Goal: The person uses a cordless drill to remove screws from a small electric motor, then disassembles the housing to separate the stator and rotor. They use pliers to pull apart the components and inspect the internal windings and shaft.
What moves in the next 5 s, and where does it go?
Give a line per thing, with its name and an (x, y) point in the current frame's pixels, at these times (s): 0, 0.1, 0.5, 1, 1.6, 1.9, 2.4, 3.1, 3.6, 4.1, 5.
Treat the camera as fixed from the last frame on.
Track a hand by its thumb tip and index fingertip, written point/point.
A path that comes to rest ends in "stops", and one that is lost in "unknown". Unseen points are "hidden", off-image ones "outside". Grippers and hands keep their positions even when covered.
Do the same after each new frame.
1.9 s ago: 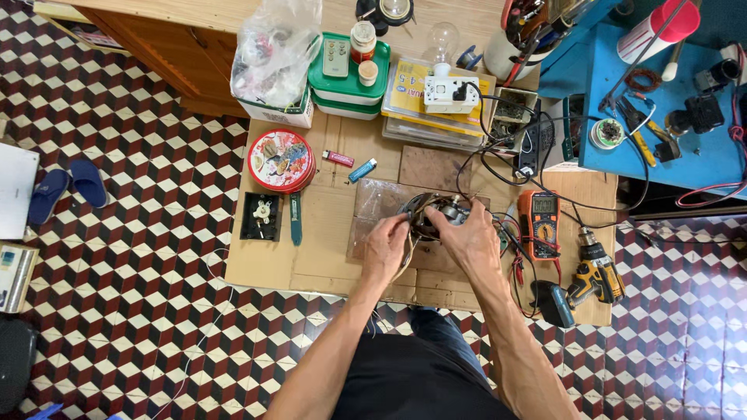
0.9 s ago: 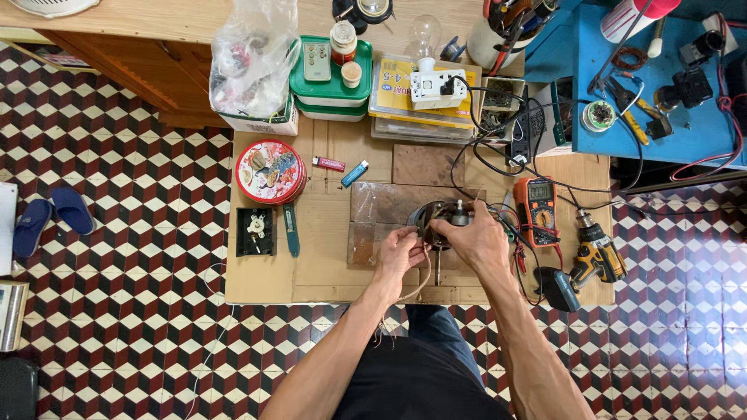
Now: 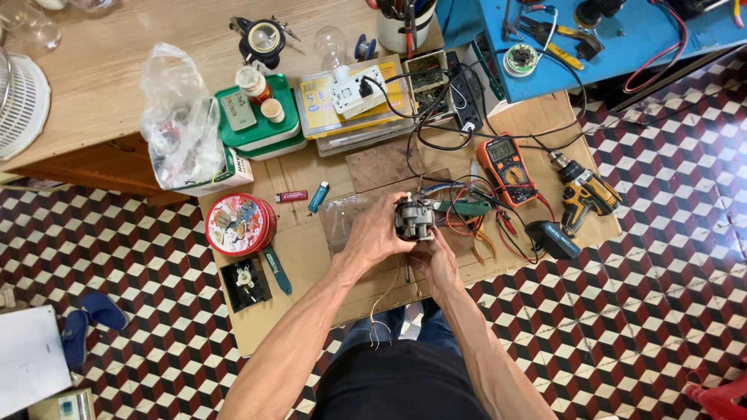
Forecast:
electric motor body with brown stator and shaft: (411, 219) (406, 222) (397, 224) (372, 226) (358, 222) (357, 231) (302, 265) (334, 259) (368, 248) stops
motor rear housing with gearbox: (418, 218) (412, 220) (404, 223) (380, 222) (363, 215) (361, 225) (299, 259) (339, 253) (386, 238) (386, 239) (391, 249)
open tin can with white rags: (385, 218) (385, 218) (385, 218) (385, 218) (382, 246) (387, 238) (366, 196) (301, 173) stops
left hand: (412, 245)/(404, 195) (411, 243)/(400, 196) (408, 241)/(390, 200) (395, 243)/(366, 213) (383, 234)/(355, 219) (383, 241)/(353, 225) (330, 268)/(295, 257) (349, 274)/(315, 247) (367, 264)/(362, 229) (338, 288)/(332, 286) (340, 265)/(339, 257)
right hand: (429, 237)/(424, 222) (426, 234)/(421, 220) (421, 231)/(412, 223) (471, 203)/(461, 193) (395, 217)/(386, 210) (396, 241)/(402, 223) (381, 199)/(386, 181) (333, 168)/(337, 162) (408, 241)/(405, 241) (399, 244)/(399, 238) (399, 267)/(393, 260)

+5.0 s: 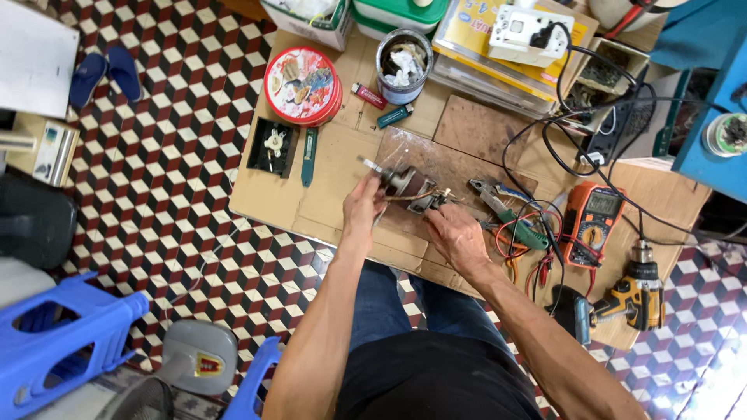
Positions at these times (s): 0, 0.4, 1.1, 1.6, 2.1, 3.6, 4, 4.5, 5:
electric motor body with brown stator and shaft: (409, 187) (413, 182) (415, 181) (415, 190) (407, 190) (432, 176) (424, 174) (419, 181) (402, 181)
motor rear housing with gearbox: (433, 202) (429, 205) (434, 203) (437, 210) (430, 211) (477, 185) (472, 181) (469, 181) (443, 183)
left hand: (375, 180)/(378, 171) (385, 208)/(381, 200) (384, 200)/(380, 190) (394, 231)/(391, 225) (389, 156)/(373, 172) (420, 172)/(414, 155) (417, 166)/(414, 155) (414, 175)/(405, 161) (405, 184)/(401, 173)
right hand: (429, 225)/(429, 215) (442, 198)/(448, 185) (471, 191)/(467, 184) (460, 210)/(457, 203) (477, 211)/(479, 201) (451, 194)/(460, 174) (445, 193)/(458, 180) (445, 190)/(447, 179) (483, 217)/(488, 195)

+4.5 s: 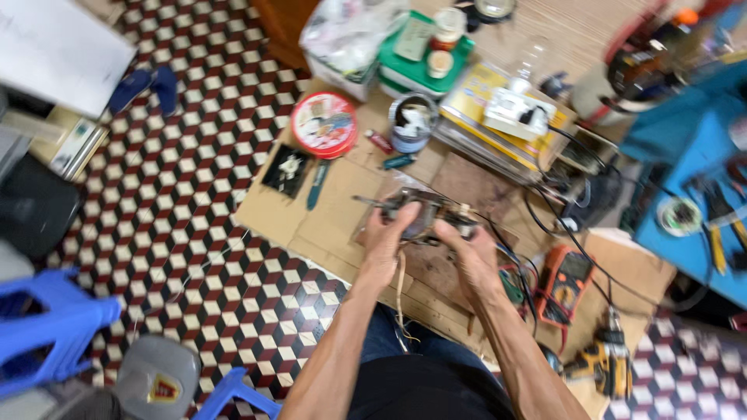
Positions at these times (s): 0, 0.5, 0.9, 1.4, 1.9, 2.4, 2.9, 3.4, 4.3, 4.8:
electric motor body with brown stator and shaft: (413, 215) (396, 214) (413, 206) (431, 211) (431, 215) (425, 211) (424, 212) (425, 210) (417, 202) (424, 204)
motor rear housing with gearbox: (456, 222) (429, 222) (442, 219) (454, 229) (451, 216) (444, 211) (444, 212) (445, 210) (446, 211) (455, 220)
orange-handled knife: hidden hidden (525, 294) (518, 305) (525, 345) (522, 326) (441, 268) (442, 265) (433, 302) (448, 271)
left hand: (410, 208)/(403, 198) (400, 217)/(398, 208) (423, 210)/(414, 201) (435, 208)/(429, 208) (431, 186)/(438, 208) (424, 186)/(430, 205) (421, 190)/(429, 209) (422, 187)/(430, 206) (422, 197)/(423, 207) (430, 212)/(428, 213)
right hand: (434, 225)/(437, 218) (466, 259)/(473, 243) (495, 320)/(503, 322) (493, 318)/(497, 328) (518, 375)/(520, 382) (496, 357)/(519, 341) (435, 295)/(447, 286) (436, 293)/(448, 282) (428, 328)/(440, 314) (442, 296)/(455, 279)

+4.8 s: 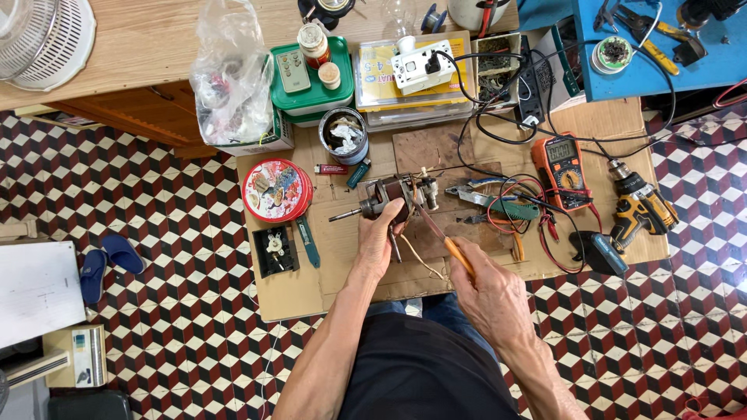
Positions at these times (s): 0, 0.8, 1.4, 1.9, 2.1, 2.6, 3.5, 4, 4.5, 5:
electric motor body with brown stator and shaft: (389, 199) (387, 201) (387, 197) (396, 206) (396, 205) (398, 204) (412, 200) (410, 199) stops
motor rear housing with gearbox: (421, 192) (421, 194) (422, 193) (435, 203) (436, 201) (442, 200) (460, 204) (457, 201) stops
orange-handled knife: (445, 238) (434, 232) (517, 214) (456, 191) (460, 187) (471, 185) (491, 188) stops
left hand: (398, 203)/(398, 203) (401, 206)/(398, 207) (395, 204)/(389, 193) (391, 211)/(397, 205) (389, 210)/(396, 205) (392, 208)/(396, 195) (410, 205)/(414, 194) (404, 200)/(412, 187) stops
right hand: (456, 260)/(456, 239) (446, 255)/(447, 233) (522, 245)/(517, 222) (435, 207)/(441, 208) (436, 206)/(443, 208) (445, 208)/(451, 207) (471, 205)/(476, 215) (468, 203)/(474, 213) stops

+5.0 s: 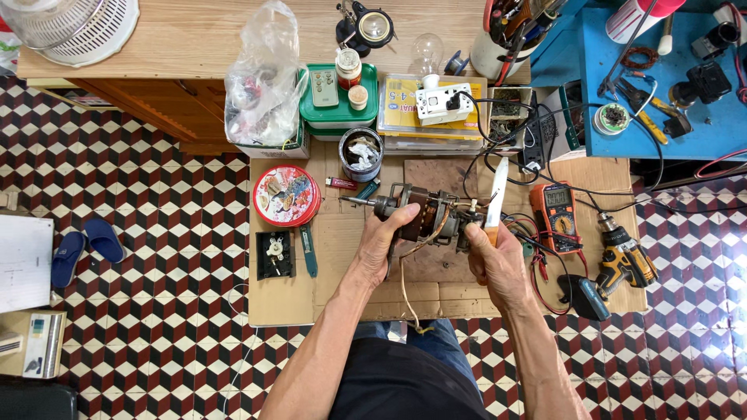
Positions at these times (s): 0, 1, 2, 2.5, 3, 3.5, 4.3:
electric motor body with brown stator and shaft: (418, 213) (421, 214) (425, 218) (409, 215) (399, 204) (395, 196) (383, 198)
motor rear housing with gearbox: (463, 223) (467, 226) (472, 227) (451, 226) (447, 207) (444, 200) (426, 213)
orange-handled knife: (494, 213) (496, 218) (507, 222) (486, 226) (469, 250) (466, 228) (465, 242)
left hand: (412, 210)/(418, 206) (422, 211)/(424, 208) (369, 201)/(395, 189) (366, 195)/(388, 194) (349, 191)/(378, 184) (339, 189)/(366, 179) (331, 176)/(366, 169)
right hand: (472, 226)/(476, 237) (482, 224)/(481, 240) (486, 228)/(483, 240) (450, 238)/(465, 231) (445, 250)/(443, 253) (439, 232)/(441, 231) (444, 250)/(440, 244)

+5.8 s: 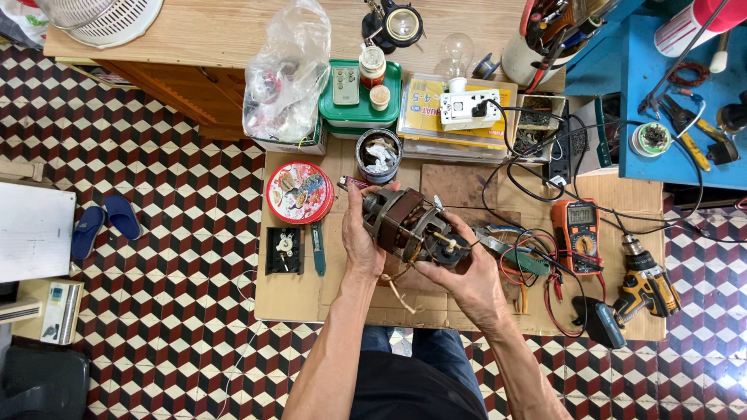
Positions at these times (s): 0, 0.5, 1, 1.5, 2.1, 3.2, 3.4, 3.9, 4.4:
electric motor body with brown stator and shaft: (399, 222) (402, 220) (412, 217) (412, 219) (423, 220) (401, 217) (398, 216) (368, 205) (340, 196)
motor rear housing with gearbox: (442, 244) (447, 240) (461, 238) (463, 239) (470, 239) (468, 239) (460, 245) (444, 263) (428, 267)
left hand: (347, 187)/(384, 186) (349, 187)/(383, 187) (358, 183)/(391, 186) (358, 184)/(393, 189) (361, 188)/(393, 190) (345, 187)/(380, 191) (343, 188)/(379, 191) (313, 194)/(346, 189) (286, 178)/(317, 178)
right hand: (419, 267)/(442, 214) (425, 265)/(450, 216) (444, 257)/(457, 219) (447, 259)/(465, 221) (468, 250)/(466, 223) (449, 262)/(475, 216) (443, 266)/(475, 220) (429, 284)/(454, 246) (444, 293)/(434, 270)

